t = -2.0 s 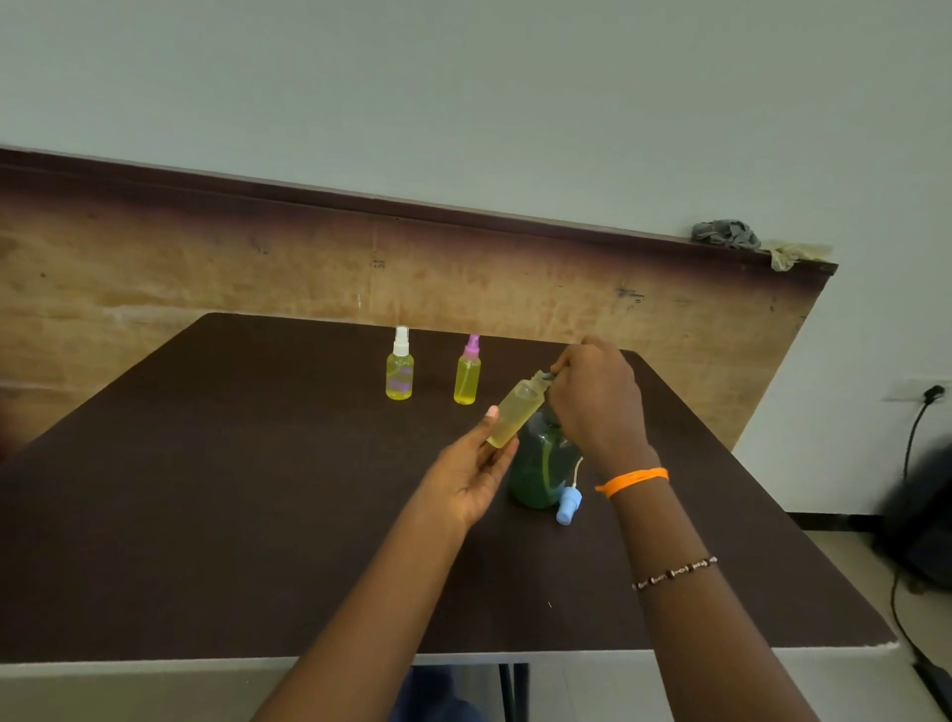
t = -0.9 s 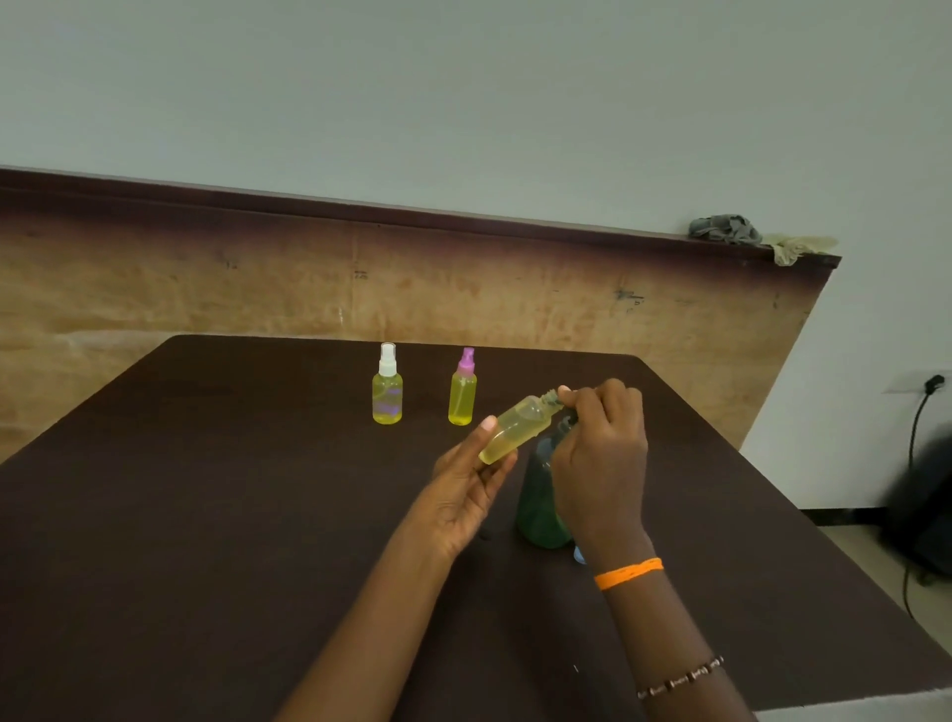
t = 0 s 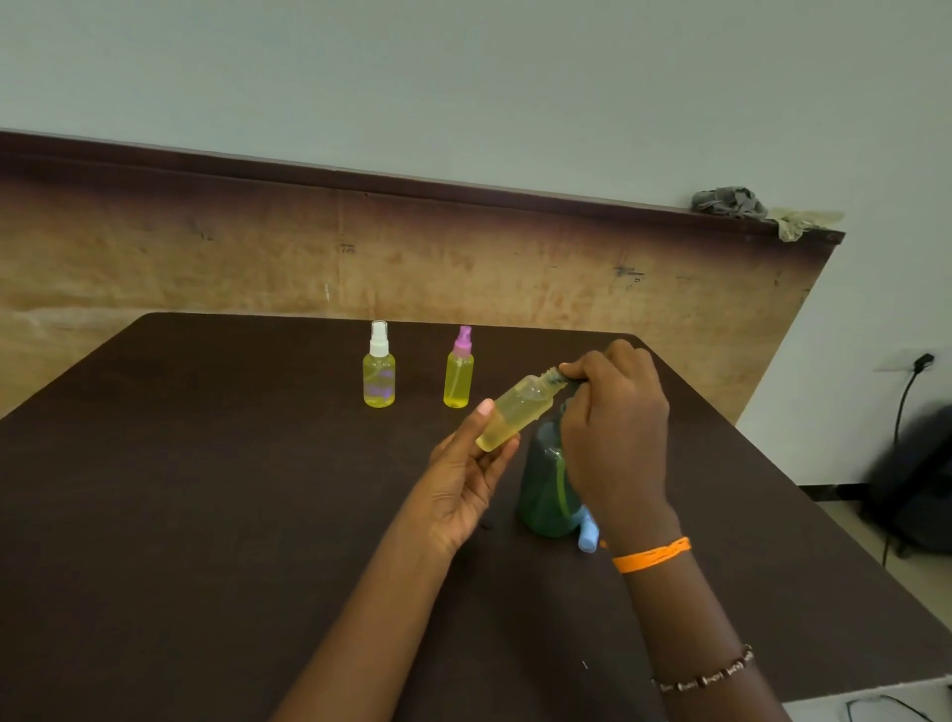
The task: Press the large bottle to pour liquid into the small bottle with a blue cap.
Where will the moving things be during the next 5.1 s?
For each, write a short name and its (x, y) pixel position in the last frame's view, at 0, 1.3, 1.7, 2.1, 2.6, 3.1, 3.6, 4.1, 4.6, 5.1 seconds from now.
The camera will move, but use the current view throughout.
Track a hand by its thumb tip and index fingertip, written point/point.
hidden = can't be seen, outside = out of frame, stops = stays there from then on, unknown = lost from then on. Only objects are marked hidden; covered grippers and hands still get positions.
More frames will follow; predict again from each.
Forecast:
left hand: (493, 405)/(505, 409) (498, 413)/(509, 418) (501, 418)/(515, 419) (499, 417)/(512, 419) (498, 418)/(512, 419) (499, 419)/(512, 419) stops
right hand: (595, 373)/(572, 377) (595, 385)/(579, 378) (598, 390)/(576, 382) (596, 396)/(580, 385) (595, 385)/(579, 393) (591, 391)/(575, 388) (596, 388)/(578, 384) (606, 379)/(578, 377) stops

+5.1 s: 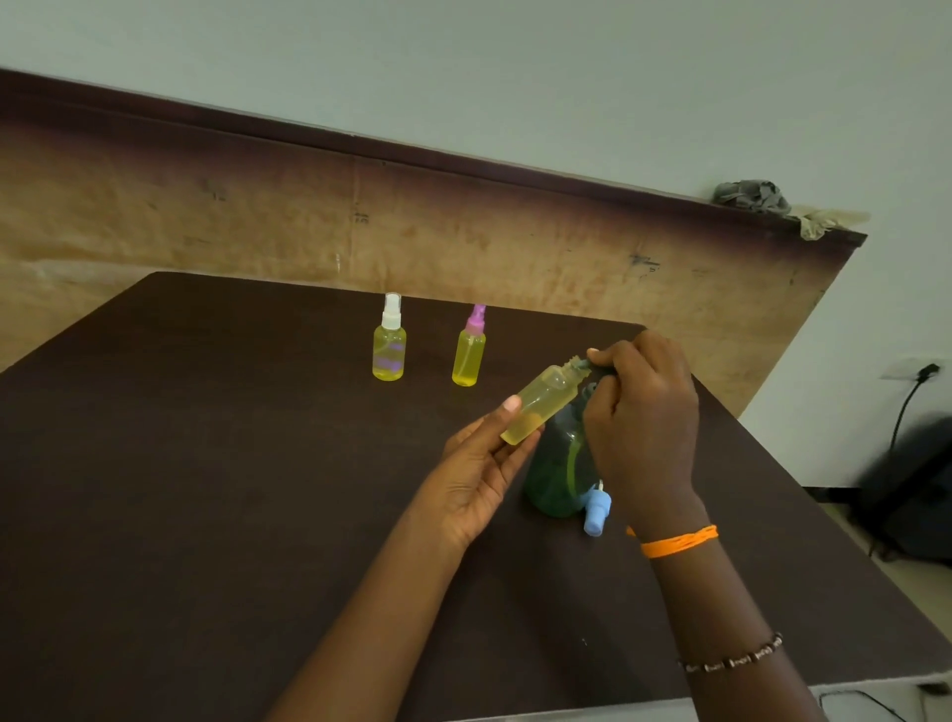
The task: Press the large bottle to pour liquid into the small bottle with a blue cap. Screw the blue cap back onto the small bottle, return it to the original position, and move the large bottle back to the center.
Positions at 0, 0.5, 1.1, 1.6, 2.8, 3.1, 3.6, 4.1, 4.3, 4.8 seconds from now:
small clear plastic bottle: (543, 400) (542, 400) (542, 401) (543, 402) (543, 403) (545, 402) (537, 403) (530, 398) (527, 397) (520, 397)
blue spray cap with tube: (597, 511) (597, 511) (597, 511) (597, 511) (597, 511) (597, 511) (597, 511) (624, 501) (715, 440) (666, 320)
left hand: (518, 403)/(530, 402) (518, 403)/(530, 405) (516, 404)/(529, 406) (517, 403)/(530, 408) (520, 406)/(532, 408) (519, 404)/(534, 407) (509, 403)/(533, 406) (502, 399)/(528, 403) stops
right hand: (621, 362)/(597, 366) (624, 355)/(601, 364) (622, 360)/(600, 366) (620, 360)/(597, 369) (624, 361)/(602, 366) (618, 370)/(598, 372) (645, 486)/(638, 447) (615, 505)/(612, 480) (695, 433)/(691, 407) (656, 323)/(636, 315)

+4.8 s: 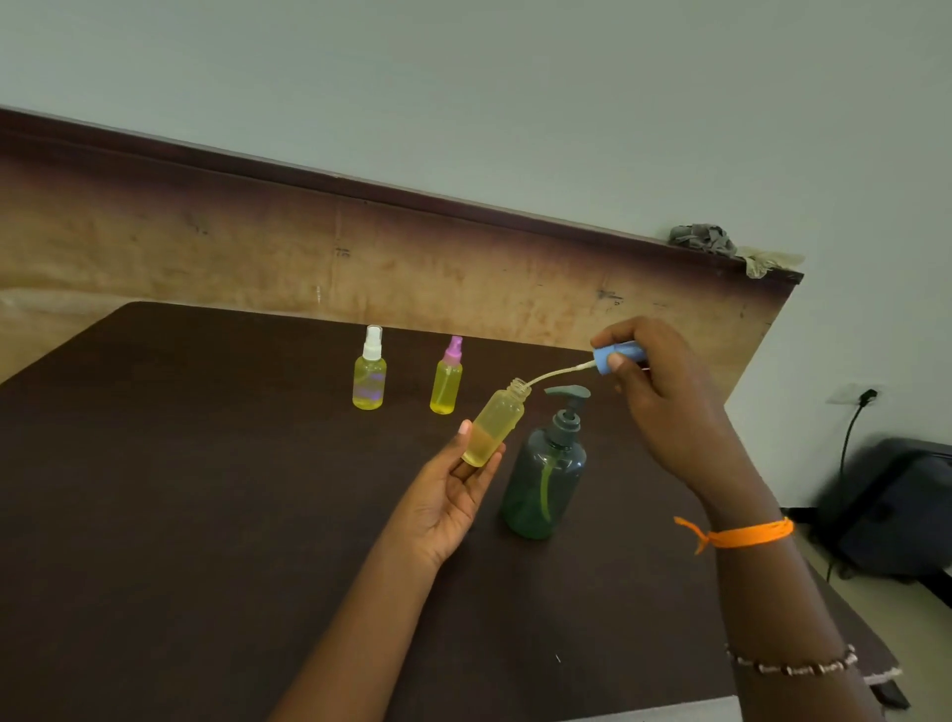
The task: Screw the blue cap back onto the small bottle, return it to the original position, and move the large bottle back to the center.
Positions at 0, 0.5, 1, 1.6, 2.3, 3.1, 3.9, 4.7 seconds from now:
small clear plastic bottle: (495, 423) (487, 407) (470, 403) (451, 400) (430, 406) (458, 406) (461, 403) (433, 403)
blue spray cap with tube: (617, 356) (525, 350) (499, 350) (472, 344) (442, 337) (471, 350) (477, 351) (453, 338)
left hand: (471, 426)/(489, 426) (459, 415)/(479, 414) (454, 413)/(471, 404) (431, 420)/(459, 400) (406, 409)/(451, 415) (440, 405)/(459, 408) (437, 413)/(459, 406) (404, 396)/(429, 401)
right hand: (614, 356)/(597, 348) (529, 373)/(506, 353) (479, 369)/(496, 359) (466, 366)/(472, 353) (433, 360)/(437, 351) (466, 360)/(468, 351) (481, 369)/(465, 353) (436, 336)/(440, 369)

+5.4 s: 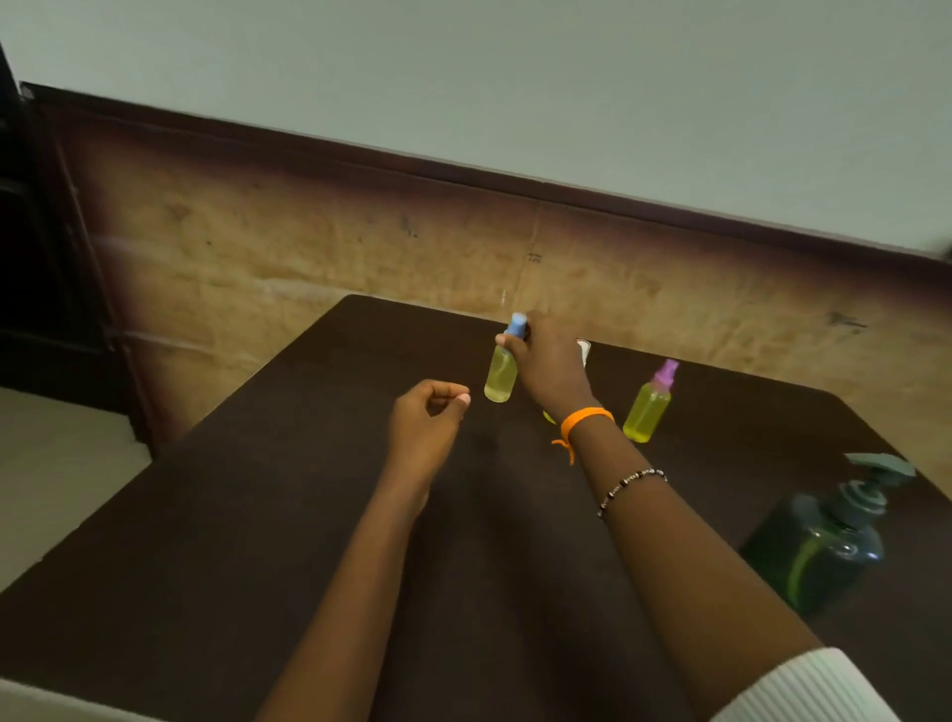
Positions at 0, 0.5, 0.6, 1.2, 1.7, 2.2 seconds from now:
blue spray cap with tube: (515, 327) (499, 338) stops
large green pump bottle: (815, 548) (815, 548) (815, 548) (815, 548) (792, 535) (707, 462)
left hand: (463, 394)/(470, 389) (464, 399)/(474, 394) (468, 404)/(476, 400) (648, 527)/(662, 530) (765, 580)/(732, 492) (702, 502)/(683, 438)
right hand: (501, 329)/(516, 331) (486, 340)/(505, 348) (493, 340)/(514, 342) (743, 614)/(762, 611) (756, 577)/(807, 518) (660, 497)/(723, 475)

